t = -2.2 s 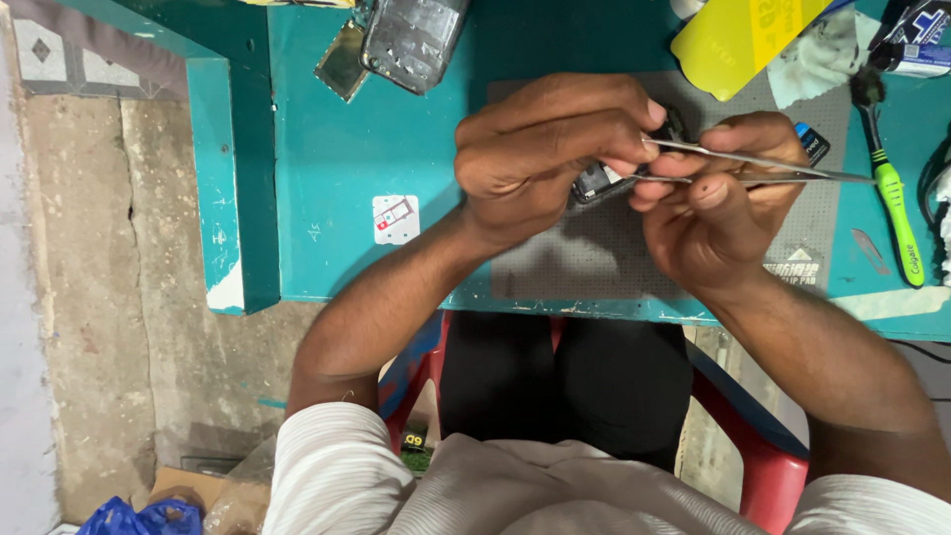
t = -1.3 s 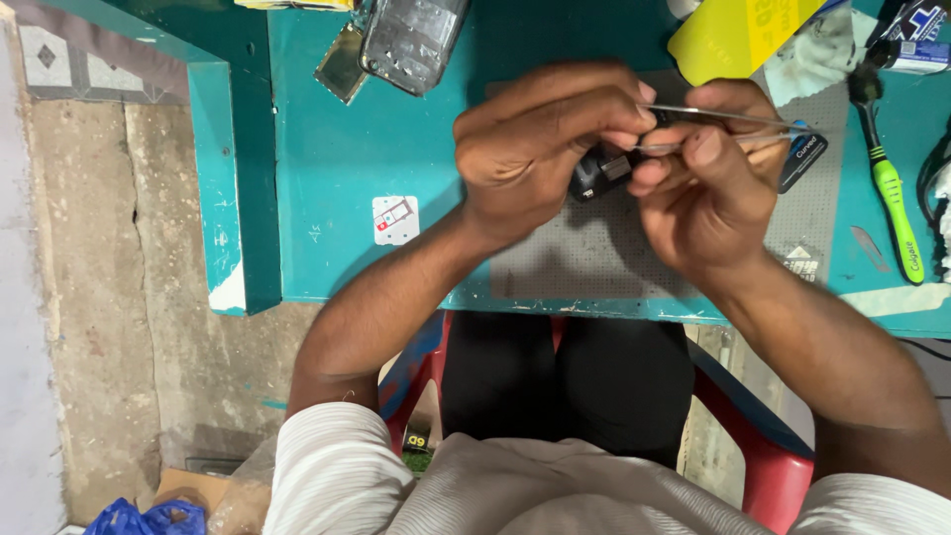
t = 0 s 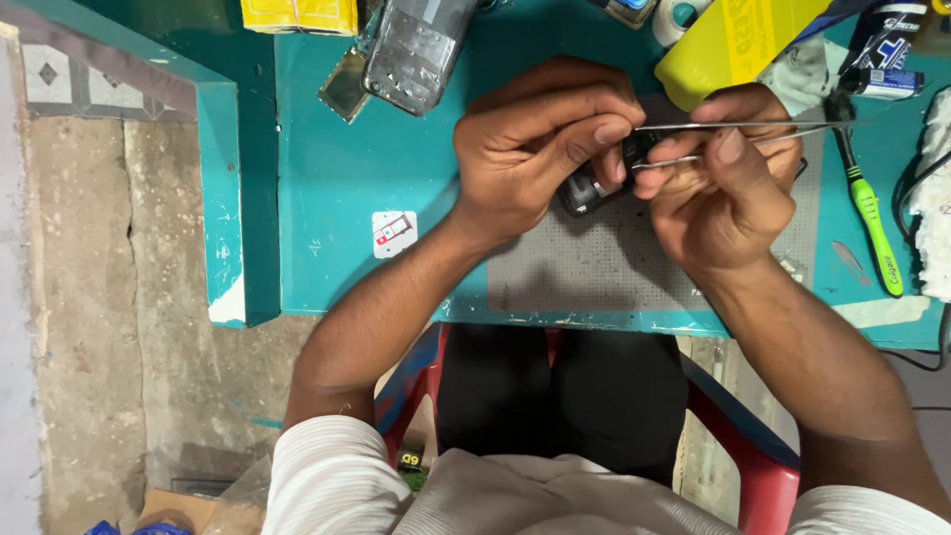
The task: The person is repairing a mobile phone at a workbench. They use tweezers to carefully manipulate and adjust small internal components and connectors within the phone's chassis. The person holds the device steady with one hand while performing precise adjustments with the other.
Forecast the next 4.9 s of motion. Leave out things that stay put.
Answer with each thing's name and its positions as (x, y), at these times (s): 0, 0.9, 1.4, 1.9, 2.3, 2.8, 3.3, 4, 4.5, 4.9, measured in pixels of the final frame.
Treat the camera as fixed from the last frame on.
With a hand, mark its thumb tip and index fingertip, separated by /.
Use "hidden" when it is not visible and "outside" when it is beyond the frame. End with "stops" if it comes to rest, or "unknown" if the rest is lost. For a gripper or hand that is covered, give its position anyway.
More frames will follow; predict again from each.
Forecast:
metal tweezers: (747, 134) (752, 121) (753, 114) (760, 110) (764, 107) (750, 109) (762, 108) (807, 148) (791, 120) (775, 122)
left hand: (612, 128)/(629, 111) (616, 115)/(644, 114) (624, 113)/(648, 131) (624, 113)/(648, 131) (623, 115)/(645, 139) (622, 108)/(646, 135) (613, 104)/(645, 113) (599, 93)/(637, 94) (607, 100)/(636, 85) (610, 106)/(638, 90)
right hand: (729, 115)/(694, 98) (717, 87)/(690, 97) (721, 93)/(696, 110) (715, 91)/(690, 103) (713, 107)/(699, 112) (692, 100)/(677, 94) (716, 86)/(702, 82) (697, 125)/(706, 107) (721, 89)/(713, 77) (708, 95)/(701, 83)

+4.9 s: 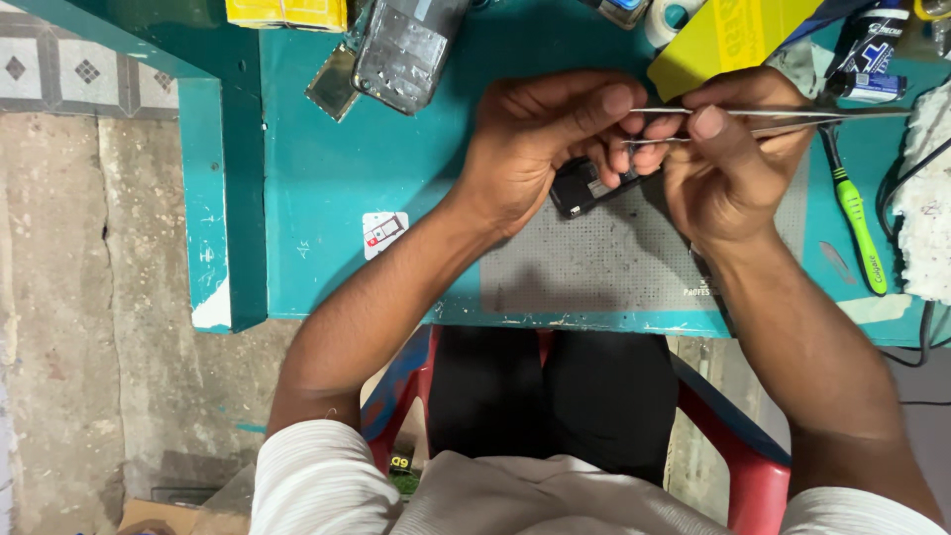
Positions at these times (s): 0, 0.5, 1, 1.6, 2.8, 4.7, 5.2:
metal tweezers: (770, 119) (769, 117) (772, 114) (772, 115) (756, 100) hidden hidden
black phone with open back: (605, 174) (605, 174) (605, 174) (605, 174) (605, 174) (608, 149) (617, 132)
left hand: (607, 102)/(635, 87) (610, 106)/(639, 93) (606, 101)/(640, 101) (617, 108)/(639, 103) (620, 120)/(648, 122) (605, 192)/(572, 117) (592, 163)/(609, 91)
right hand: (705, 91)/(697, 80) (705, 93)/(690, 95) (714, 85)/(696, 93) (713, 88)/(697, 90) (713, 91)/(685, 105) unknown

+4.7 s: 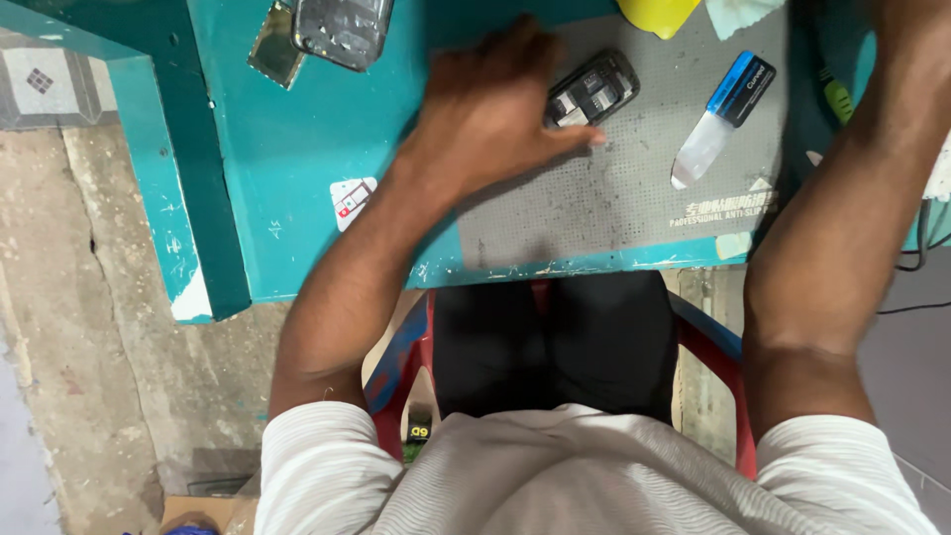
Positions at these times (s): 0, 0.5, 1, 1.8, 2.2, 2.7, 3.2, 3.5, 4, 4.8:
metal tweezers: hidden hidden hidden hidden hidden hidden outside (723, 23) (709, 162) (654, 213)
black phone with open back: (585, 95) (592, 75) (636, 101) outside (486, 44) (523, 72) (497, 81) (470, 61) (490, 59) (493, 60)
left hand: (586, 143)/(543, 63) (568, 113)/(578, 28) (603, 156)/(611, 51) outside outside (484, 13)/outside (509, 20)/(553, 21) outside/(525, 3) outside outside/(545, 13)

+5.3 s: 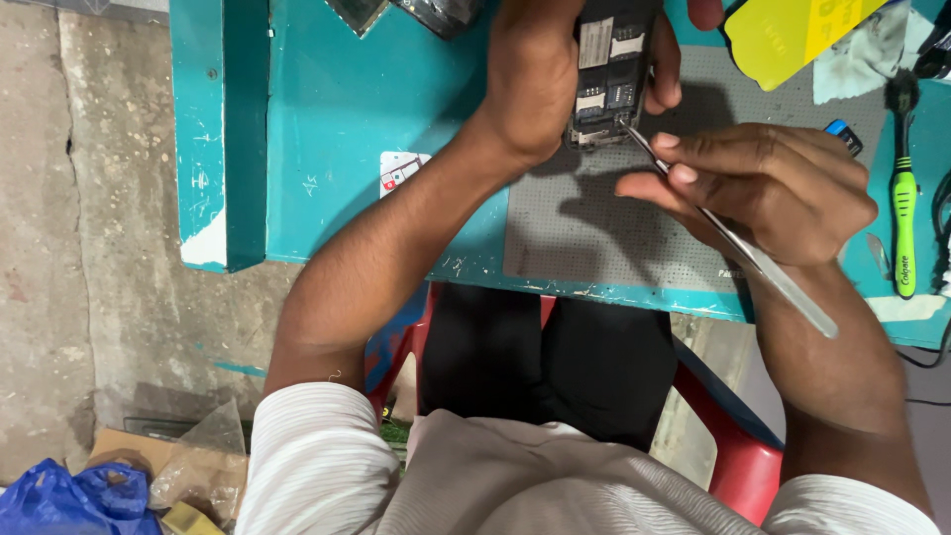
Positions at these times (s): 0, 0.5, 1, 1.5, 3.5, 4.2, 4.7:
metal tweezers: (728, 232) (742, 225) (755, 204) (721, 215) (770, 179) (769, 217) (786, 221)
black phone with open back: (614, 52) (620, 59) (618, 56) (608, 52) (595, 45) stops
left hand: outside/(679, 12) outside/(686, 28) outside/(667, 43) outside/(671, 30) (572, 13)/(618, 6) outside/(632, 23) unknown
right hand: (621, 189)/(681, 182) (626, 190)/(696, 183) (631, 183)/(706, 165) (620, 179)/(680, 163) (696, 166)/(721, 116) (671, 189)/(713, 148) (695, 186)/(722, 158)

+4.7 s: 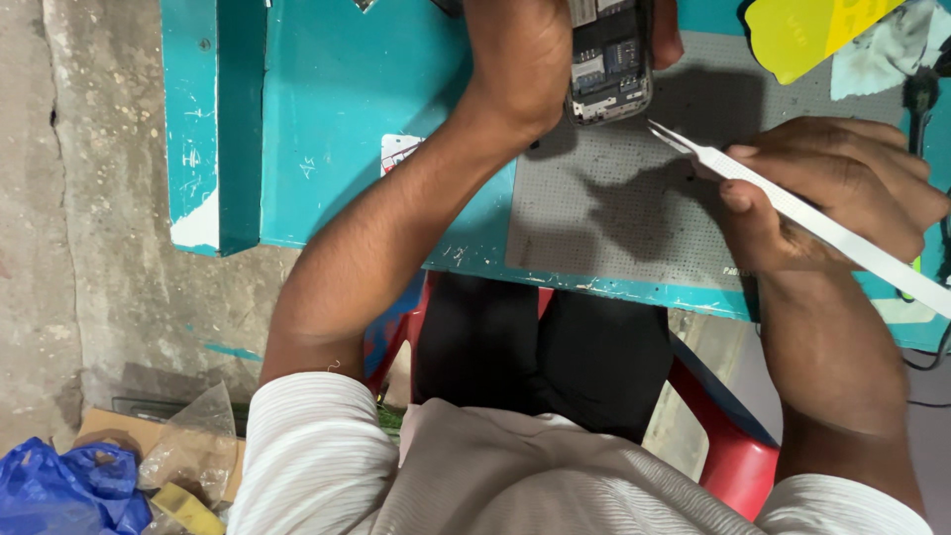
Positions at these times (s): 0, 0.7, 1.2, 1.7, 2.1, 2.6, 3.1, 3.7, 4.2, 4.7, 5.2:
metal tweezers: (810, 220) (789, 199) (772, 211) (745, 183) (735, 176) (739, 174) (734, 200) (747, 208) (755, 204) (739, 185) (768, 152)
black phone with open back: (626, 24) (629, 13) (626, 29) (645, 56) (653, 65) (653, 69) (646, 58) (647, 73) (644, 73) (656, 83) (628, 36)
right hand: (716, 181)/(745, 151) (720, 182)/(730, 127) (680, 181)/(718, 155) (704, 190)/(729, 122) (675, 167)/(722, 123) (683, 144)/(727, 119) (690, 162)/(722, 153) (691, 180)/(719, 165) (685, 166)/(718, 160) (692, 163)/(718, 154) (706, 157)/(739, 117)

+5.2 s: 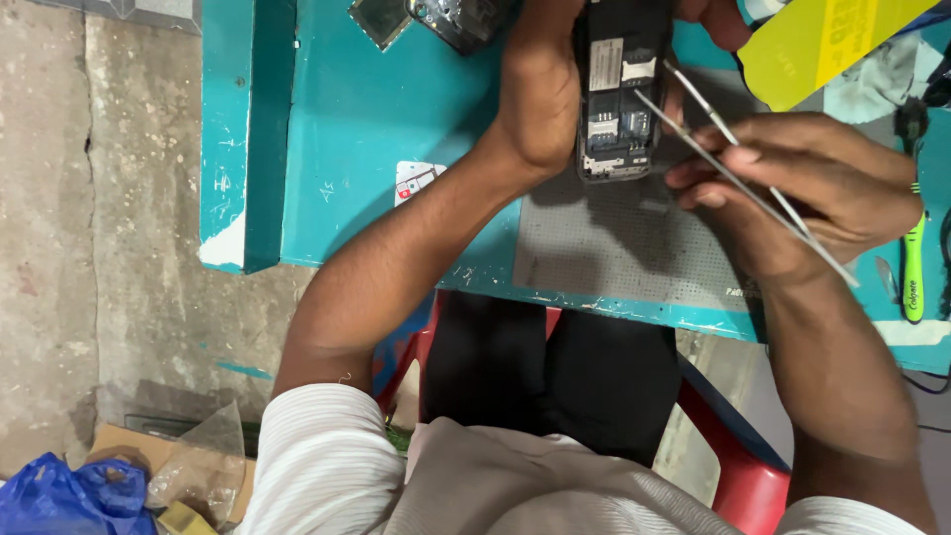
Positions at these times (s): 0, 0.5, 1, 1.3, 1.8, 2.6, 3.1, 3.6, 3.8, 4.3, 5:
metal tweezers: (753, 175) (812, 187) (820, 117) (804, 156) (811, 191) (801, 192) (826, 193) (753, 204) (749, 205) (766, 201) (731, 268)
black phone with open back: (623, 74) (612, 67) (641, 101) (637, 109) (644, 116) (636, 114) (636, 101) (636, 104) (633, 104) (628, 107) (635, 143)
left hand: outside/(692, 14) outside/(679, 7) outside/(716, 42) (637, 7)/(715, 54) (657, 24)/(720, 47) (667, 17)/(690, 63) (632, 2)/(700, 46) outside/(702, 41) outside/(696, 45) (645, 6)/(688, 51) (621, 34)/(681, 75)
right hand: (697, 180)/(726, 144) (782, 175)/(833, 117) (795, 131)/(864, 75) (721, 136)/(806, 110) (685, 149)/(816, 133) (675, 152)/(726, 148) (714, 139)/(781, 147) (671, 139)/(695, 118) (666, 142)/(689, 124) (654, 135)/(671, 106) (654, 196)/(679, 167)

